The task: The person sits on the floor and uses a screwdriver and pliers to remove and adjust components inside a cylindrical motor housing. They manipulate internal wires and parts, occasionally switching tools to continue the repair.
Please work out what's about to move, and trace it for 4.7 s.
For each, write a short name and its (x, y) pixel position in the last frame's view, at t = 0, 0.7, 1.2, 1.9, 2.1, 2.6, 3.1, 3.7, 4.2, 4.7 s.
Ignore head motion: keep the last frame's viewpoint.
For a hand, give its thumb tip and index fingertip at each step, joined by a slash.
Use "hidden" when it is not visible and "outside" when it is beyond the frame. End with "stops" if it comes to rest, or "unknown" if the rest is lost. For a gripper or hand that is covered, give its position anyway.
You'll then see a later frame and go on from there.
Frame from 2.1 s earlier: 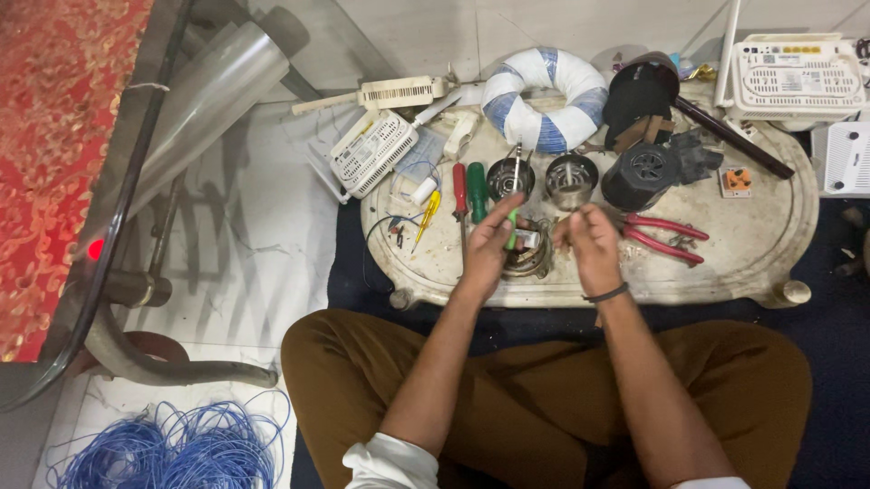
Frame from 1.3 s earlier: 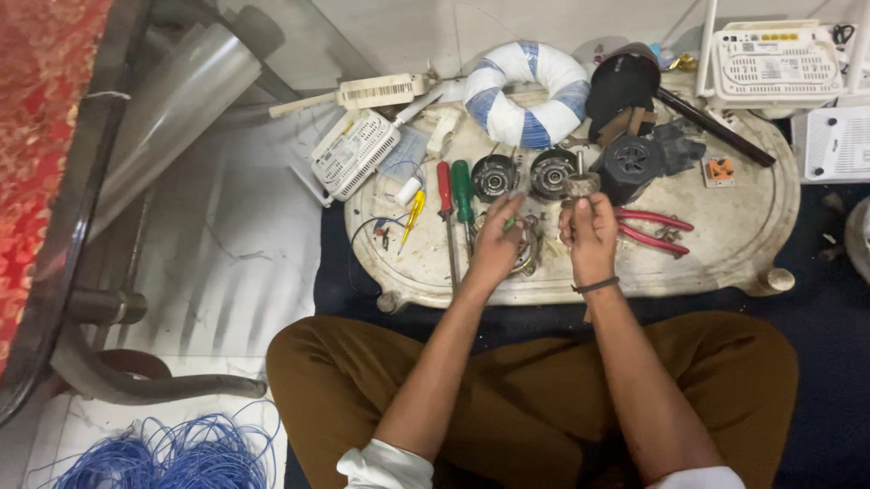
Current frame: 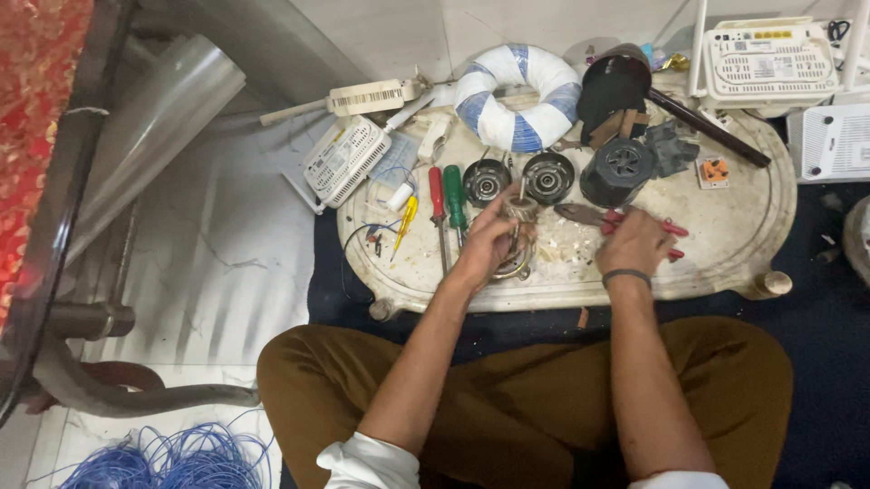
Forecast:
metal motor rotor with shaft: (521, 211) (478, 221) (484, 219) (487, 227) stops
red-handled pliers: (614, 223) (578, 196) (527, 226) (525, 240) (519, 239) (560, 240) (571, 237) (559, 242) (519, 248) (519, 250)
left hand: (513, 222)/(519, 184) (506, 229)/(488, 200) (498, 229)/(479, 200) (497, 236)/(487, 208) (496, 237)/(487, 208) (494, 236)/(484, 209) (496, 234)/(485, 212) stops
right hand: (609, 236)/(627, 215) (576, 214)/(588, 198) (522, 262)/(538, 210) (521, 275)/(536, 224) (517, 275)/(531, 224) (534, 266)/(554, 217) (541, 264)/(569, 216) (533, 271)/(559, 221) (526, 272)/(534, 238) (521, 283)/(533, 228)

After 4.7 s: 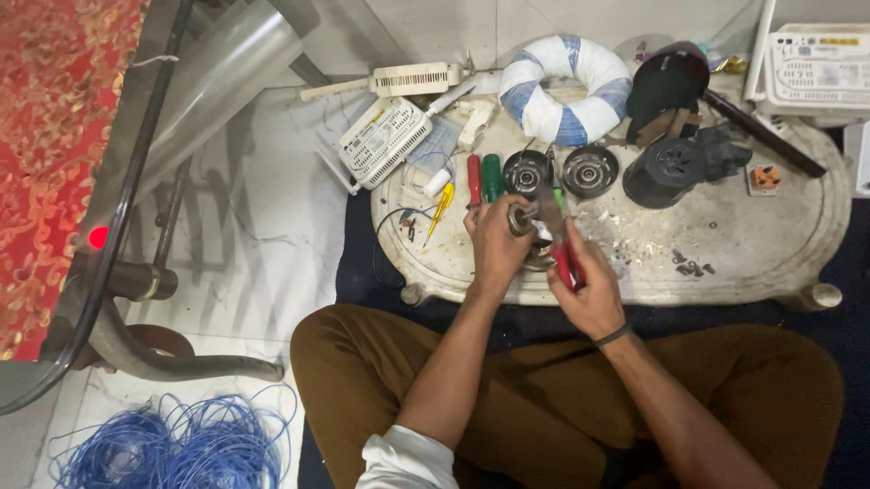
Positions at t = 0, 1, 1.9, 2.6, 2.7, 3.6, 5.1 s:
metal motor rotor with shaft: (521, 219) (496, 210) (552, 227) (551, 223) (549, 221) (511, 205) (525, 206)
red-handled pliers: (559, 242) (568, 243) (613, 251) (613, 249) (612, 249) (592, 257) (568, 246)
left hand: (535, 231)/(526, 204) (474, 190)/(495, 195) (538, 211)/(567, 235) (538, 206)/(563, 201) (535, 205)/(560, 197) (492, 194)/(516, 193) (505, 200)/(531, 191)
right hand: (556, 275)/(573, 221) (557, 270)/(581, 222) (576, 256)/(590, 245) (578, 249)/(592, 238) (578, 248)/(594, 234) (561, 262)/(582, 238) (554, 266)/(574, 249)

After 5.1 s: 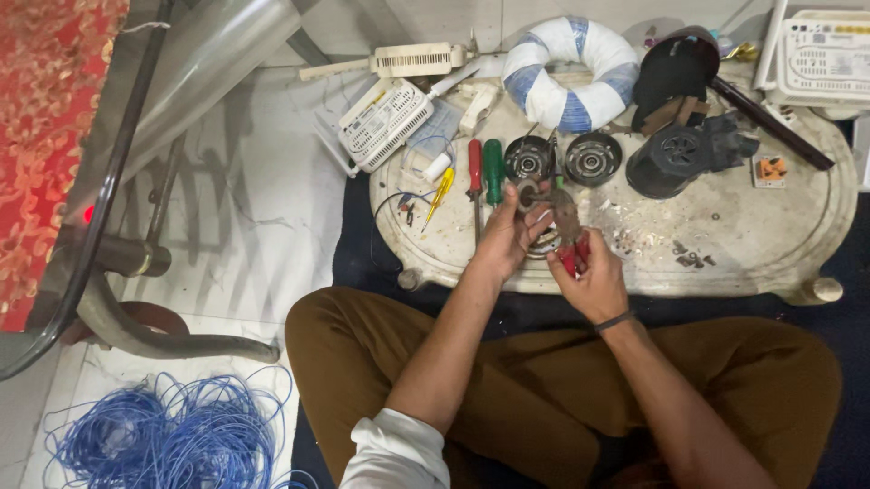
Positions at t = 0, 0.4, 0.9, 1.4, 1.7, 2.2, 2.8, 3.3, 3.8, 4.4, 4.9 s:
red-handled pliers: (570, 238) (570, 233) (576, 239) (584, 259) (547, 253) (562, 256) (545, 240) (577, 296) (566, 292) (547, 243) (541, 245)
left hand: (508, 189)/(534, 181) (502, 187)/(529, 184) (492, 185)/(519, 182) (485, 183)/(528, 183) (494, 186)/(537, 193) (505, 184)/(540, 193) (511, 192)/(540, 201) (507, 190)/(538, 192) (505, 189)/(535, 191) (499, 187)/(531, 189) (505, 189)/(539, 191)
right hand: (555, 257)/(576, 240) (558, 253)/(579, 244) (555, 249)/(582, 234) (552, 254)/(586, 236) (542, 269)/(565, 248) (542, 263)/(569, 244) (540, 262)/(567, 245) (538, 273)/(573, 263) (532, 280)/(562, 272) (544, 263)/(568, 248) (538, 268)/(561, 249)

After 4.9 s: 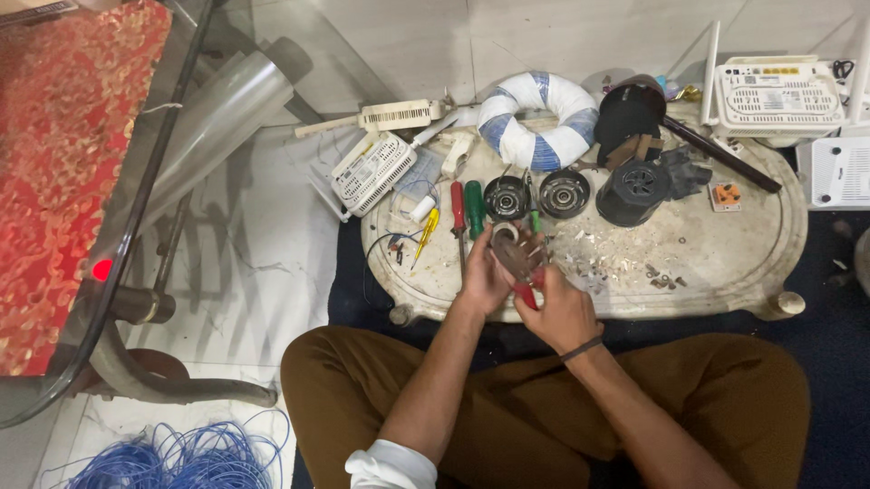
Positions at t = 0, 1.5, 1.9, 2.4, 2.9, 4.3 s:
metal motor rotor with shaft: (506, 236) (505, 237) (527, 245) (527, 247) (529, 249) (523, 241)
red-handled pliers: (523, 276) (531, 285) (579, 262) (583, 264) stops
left hand: (486, 226)/(517, 227) (487, 230)/(520, 224) (531, 257)/(527, 221) (530, 258)/(531, 220) (532, 263)/(533, 220) (515, 244)/(501, 203)
right hand: (522, 298)/(542, 278) (518, 296)/(539, 279) (552, 264)/(566, 249) (560, 264)/(564, 256) (564, 262)/(577, 261) (576, 258)/(573, 258)

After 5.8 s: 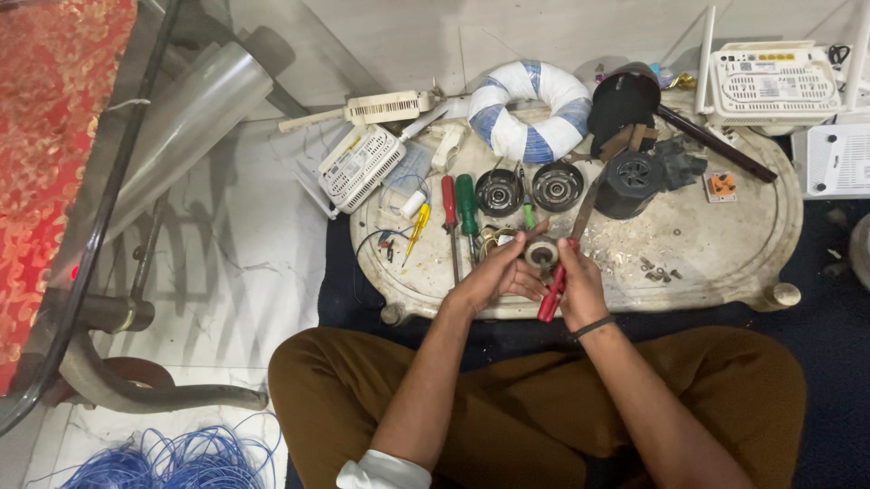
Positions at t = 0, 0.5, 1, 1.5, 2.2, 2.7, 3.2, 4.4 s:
left hand: (519, 233)/(544, 226) (540, 261)/(541, 237) (533, 251)/(539, 234) (533, 248)/(543, 240) (535, 250)/(546, 246) (529, 250)/(541, 243) (533, 250)/(548, 246) (548, 272)/(550, 231)
right hand: (565, 244)/(553, 252) (568, 243)/(557, 250) (551, 249)/(545, 246) (551, 247)/(546, 249) (551, 249)/(551, 251) (547, 251)/(550, 252) (549, 250)/(553, 254) (569, 253)/(560, 245)

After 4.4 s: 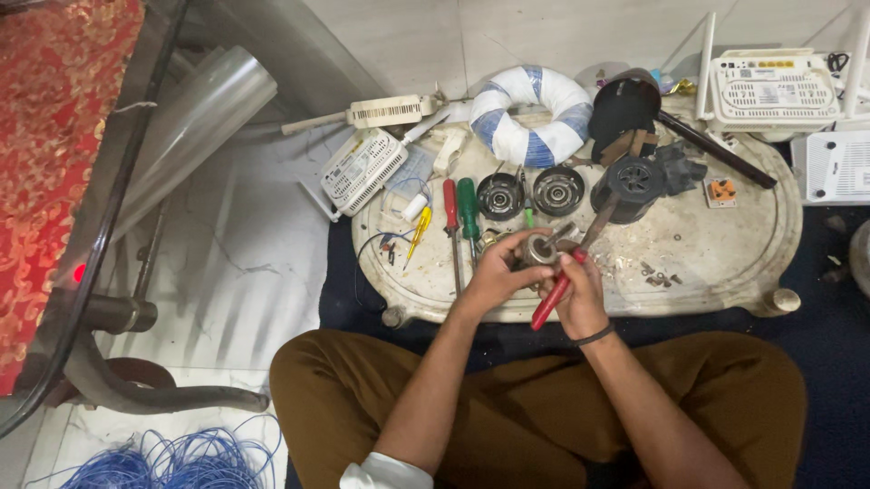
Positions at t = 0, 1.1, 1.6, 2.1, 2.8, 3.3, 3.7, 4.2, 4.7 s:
metal motor rotor with shaft: (540, 250) (537, 261) (529, 251) (506, 240) (502, 233) stops
red-handled pliers: (578, 257) (598, 262) (592, 263) (561, 269) (546, 266) (543, 261) (531, 267) (537, 267) (543, 262)
left hand: (547, 275)/(550, 235) (524, 251)/(530, 276) (520, 244)/(532, 254) (491, 229)/(518, 220) (483, 219)/(522, 216) (489, 219)/(516, 212) (492, 227)/(513, 217) (504, 238)/(502, 223) (507, 243)/(500, 222)
right hand: (567, 256)/(559, 248) (570, 256)/(578, 251) (564, 256)/(564, 242) (539, 273)/(547, 253) (524, 272)/(546, 256) (521, 271)/(548, 255) (514, 281)/(541, 260) (517, 275)/(546, 257) (521, 271)/(547, 255)

